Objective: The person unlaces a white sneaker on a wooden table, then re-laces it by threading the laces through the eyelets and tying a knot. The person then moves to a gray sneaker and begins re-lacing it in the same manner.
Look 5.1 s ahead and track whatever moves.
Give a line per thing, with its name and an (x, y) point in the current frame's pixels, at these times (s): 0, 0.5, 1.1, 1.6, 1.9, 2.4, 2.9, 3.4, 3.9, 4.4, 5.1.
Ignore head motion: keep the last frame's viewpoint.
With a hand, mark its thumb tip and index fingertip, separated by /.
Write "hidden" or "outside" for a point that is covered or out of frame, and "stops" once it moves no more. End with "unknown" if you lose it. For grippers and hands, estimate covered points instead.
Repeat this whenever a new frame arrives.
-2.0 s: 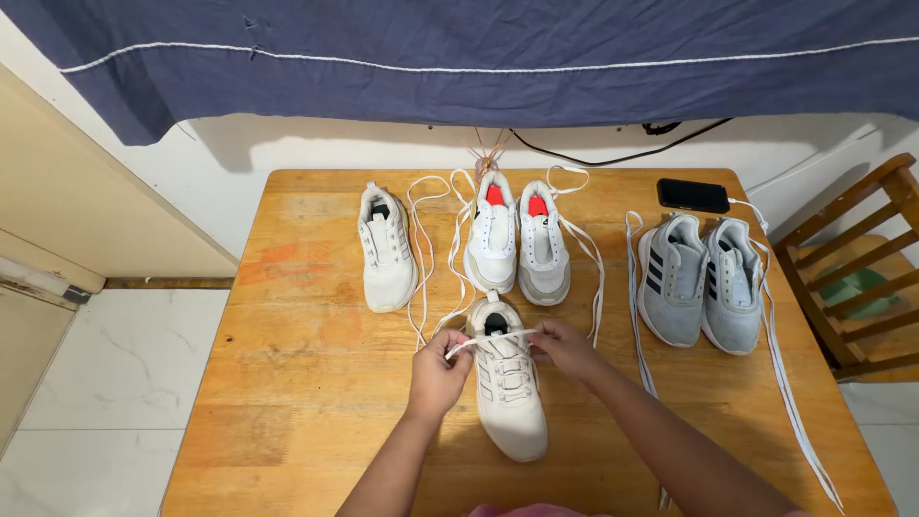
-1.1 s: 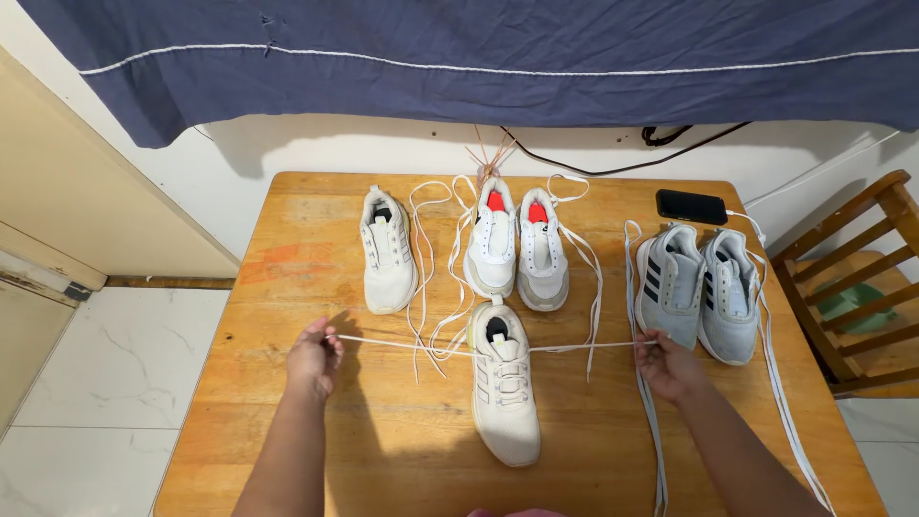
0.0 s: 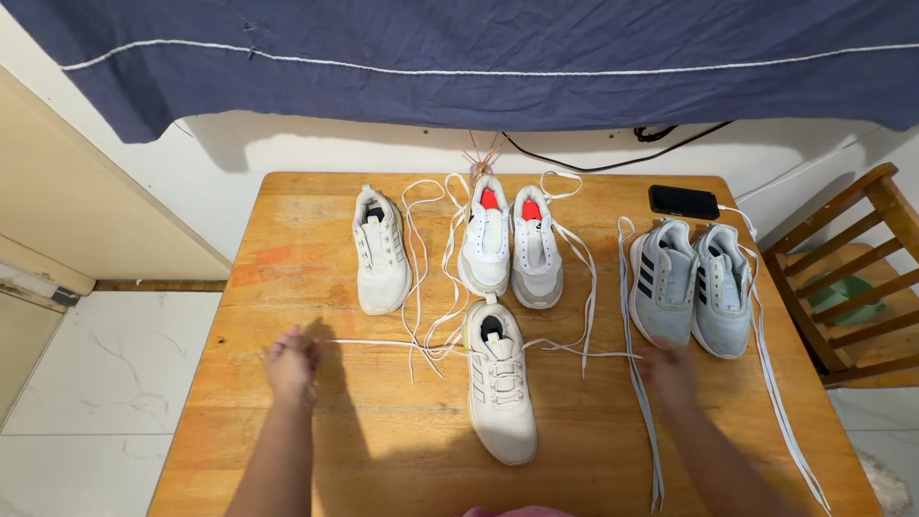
white shoelace: (501, 369) (510, 367) (511, 378) (512, 373) (518, 380) (518, 379) (511, 375) (487, 394) (472, 373) (469, 368) (502, 377)
left hand: (301, 334)/(298, 330) (511, 371)/(509, 359) (516, 381)/(515, 376) (527, 374)/(508, 361) (515, 387)/(516, 388) (521, 387)/(508, 374) (510, 392)/(502, 384) (464, 471)/(459, 463) (317, 373)/(331, 377) (247, 394)/(258, 393) (530, 455)/(470, 397)
right hand: (645, 352)/(647, 341) (486, 417)/(517, 363) (492, 419)/(524, 366) (496, 412)/(524, 368) (496, 412)/(522, 366) (497, 413)/(522, 371) (501, 406)/(517, 371) (499, 409)/(518, 373) (496, 408)/(518, 373) (496, 405)/(517, 373) (518, 399)/(532, 362)

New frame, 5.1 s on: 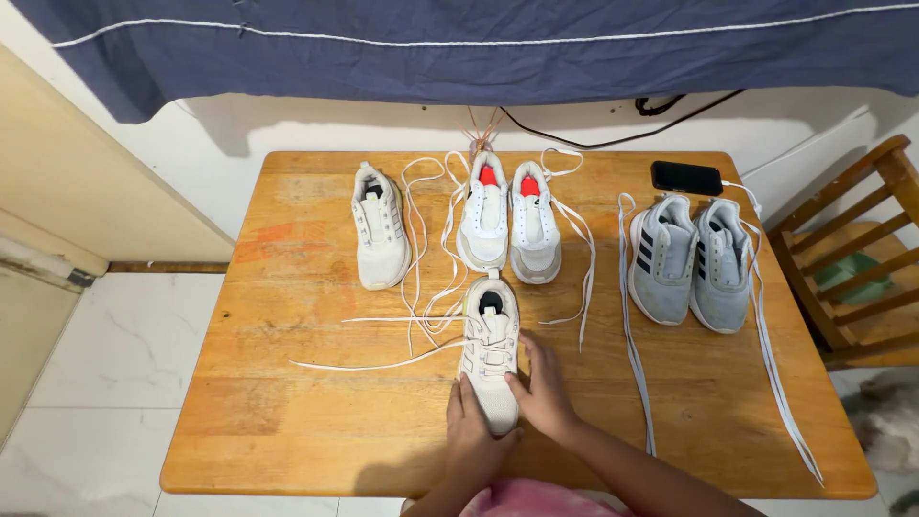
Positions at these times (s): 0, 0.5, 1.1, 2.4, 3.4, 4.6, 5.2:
white sneaker: (490, 356) (490, 342) (488, 340) (488, 342) (492, 342) (487, 357) (479, 334)
white shoelace: (490, 355) (481, 353) (490, 365) (502, 372) (521, 350) (490, 360) (500, 363)
left hand: (516, 430)/(458, 374) (522, 392)/(455, 356) (510, 384)/(452, 355) (518, 395)/(451, 355) (522, 391)/(453, 353) (506, 398)/(453, 356) (497, 356)/(491, 344)
right hand: (506, 376)/(519, 340) (488, 362)/(492, 354) (493, 396)/(493, 378) (551, 418)/(548, 416) (728, 321)/(723, 344) (599, 340)/(610, 311) (461, 421)/(503, 355)

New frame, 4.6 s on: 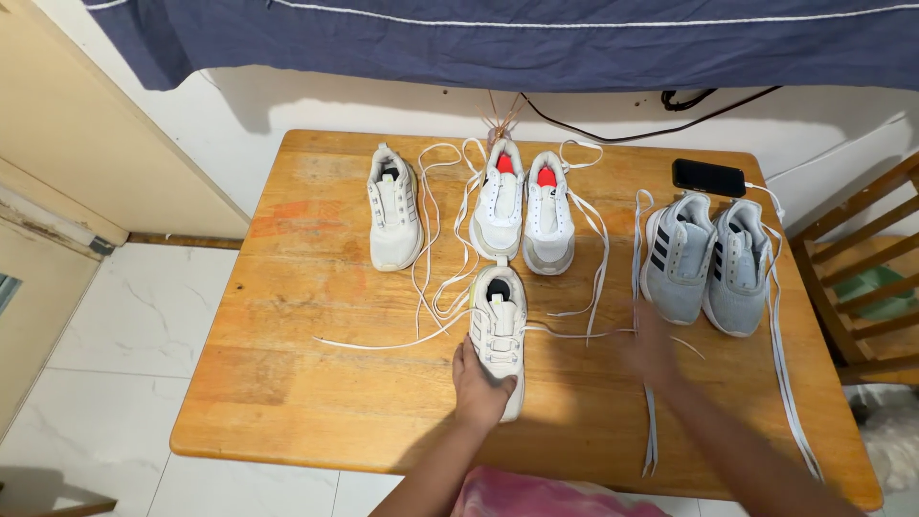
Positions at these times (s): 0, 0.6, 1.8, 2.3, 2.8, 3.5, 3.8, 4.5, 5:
white sneaker: (497, 339) (490, 317) (494, 323) (495, 316) (492, 313) (493, 315) (494, 323) (492, 316) (493, 328)
white shoelace: (500, 342) (509, 346) (505, 338) (505, 336) (503, 331) (505, 333) (498, 332) (498, 326) (484, 355)
left hand: (513, 380)/(463, 335) (507, 338)/(502, 326) (514, 354)/(505, 352) (518, 361)/(512, 361) (521, 345)/(509, 356) (514, 347)/(509, 347) (502, 344)/(507, 355) (518, 347)/(507, 349) (456, 402)/(463, 405)
right hand: (611, 331)/(624, 304) (466, 400)/(513, 339) (468, 404)/(497, 350) (469, 401)/(484, 357) (469, 399)/(494, 344) (470, 402)/(489, 348) (469, 400)/(529, 348) (470, 389)/(499, 346) (463, 402)/(526, 344)

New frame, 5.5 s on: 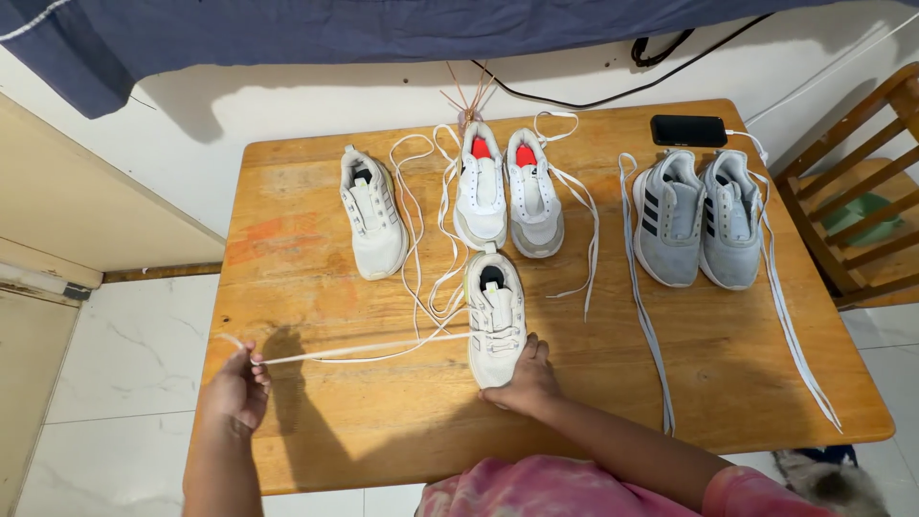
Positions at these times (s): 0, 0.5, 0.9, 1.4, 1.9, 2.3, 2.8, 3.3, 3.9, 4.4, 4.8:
white shoelace: (475, 335) (479, 337) (479, 337) (489, 337) (503, 350) (512, 353) (519, 356) (522, 347) (520, 343) (524, 351) (528, 342)
left hand: (241, 350)/(252, 347) (275, 373)/(256, 370) (472, 394)/(462, 376) (533, 364)/(467, 337) (535, 364)/(467, 340) (536, 372)/(466, 336) (540, 367)/(468, 334) stops
right hand: (483, 398)/(538, 332) (484, 400)/(536, 336) (520, 354)/(531, 312) (497, 349)/(500, 340) (519, 378)/(525, 370) (540, 392)/(544, 384) (568, 406)/(578, 398) (565, 380)/(562, 381) (580, 388)/(592, 393) (581, 442)/(599, 437) (633, 364)/(616, 363)

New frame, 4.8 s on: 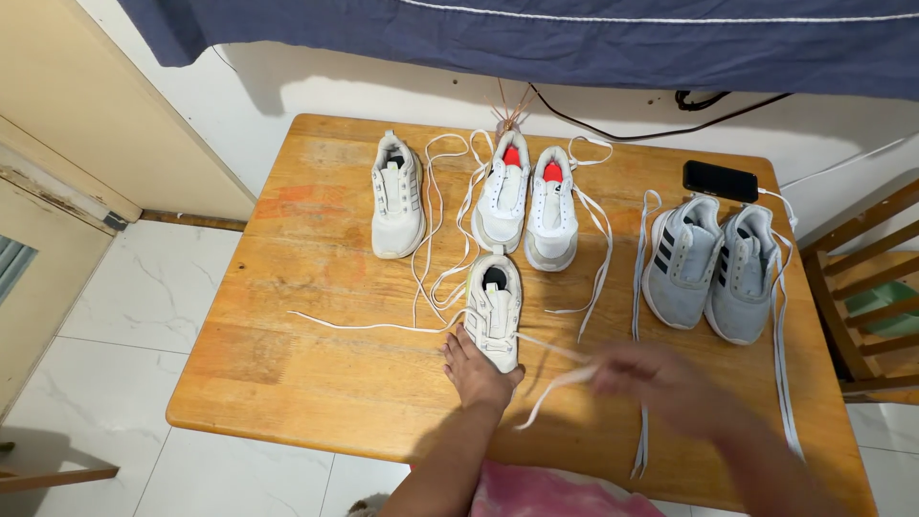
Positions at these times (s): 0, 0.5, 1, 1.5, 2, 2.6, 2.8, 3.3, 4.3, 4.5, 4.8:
white shoelace: (508, 337) (516, 331) (513, 331) (507, 333) (500, 328) (491, 342) (488, 346) (478, 346) (480, 344) (480, 342) (478, 336)
left hand: (522, 372)/(455, 327) (522, 373)/(455, 327) (520, 366)/(453, 327) (503, 340)/(504, 331) (498, 342)/(499, 341) (503, 373)/(497, 368) (498, 381)/(483, 393) (497, 407)/(499, 412) (490, 402)/(482, 431) (489, 427)/(472, 437) (488, 390)/(485, 406)
right hand: (603, 378)/(588, 376) (855, 233)/(843, 247) (814, 241)/(805, 241) (540, 356)/(545, 337) (478, 360)/(535, 333) (473, 371)/(494, 338) (468, 365)/(520, 333) (465, 369)/(529, 336) (462, 368)/(512, 336) (459, 372)/(503, 332) (470, 370)/(539, 339)

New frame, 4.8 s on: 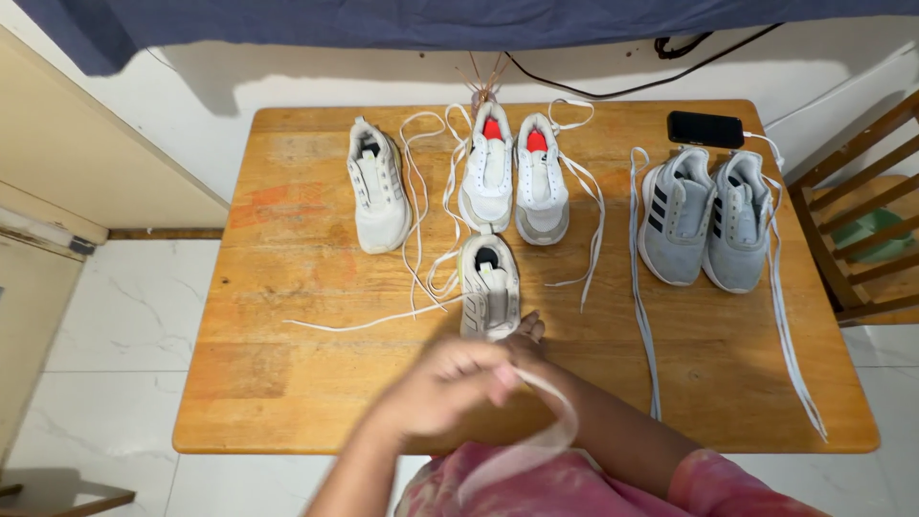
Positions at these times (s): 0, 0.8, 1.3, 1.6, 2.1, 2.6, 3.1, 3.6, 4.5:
white shoelace: (488, 327) (462, 311) (465, 306) (470, 315) (480, 321) (480, 319) (488, 328) (489, 324) (489, 335)
left hand: (506, 381)/(505, 397) (219, 162)/(225, 164) (334, 246)/(316, 233) (478, 354)/(473, 325) (507, 341)/(455, 313) (502, 331)/(456, 315) (515, 343)/(457, 316) stops
right hand: (478, 353)/(542, 312) (487, 347)/(531, 293) (489, 335)/(488, 317) (485, 333)/(486, 322) (493, 342)/(495, 333) (489, 332)/(493, 326) (497, 354)/(502, 350) (504, 340)/(502, 333) (503, 369)/(507, 371)

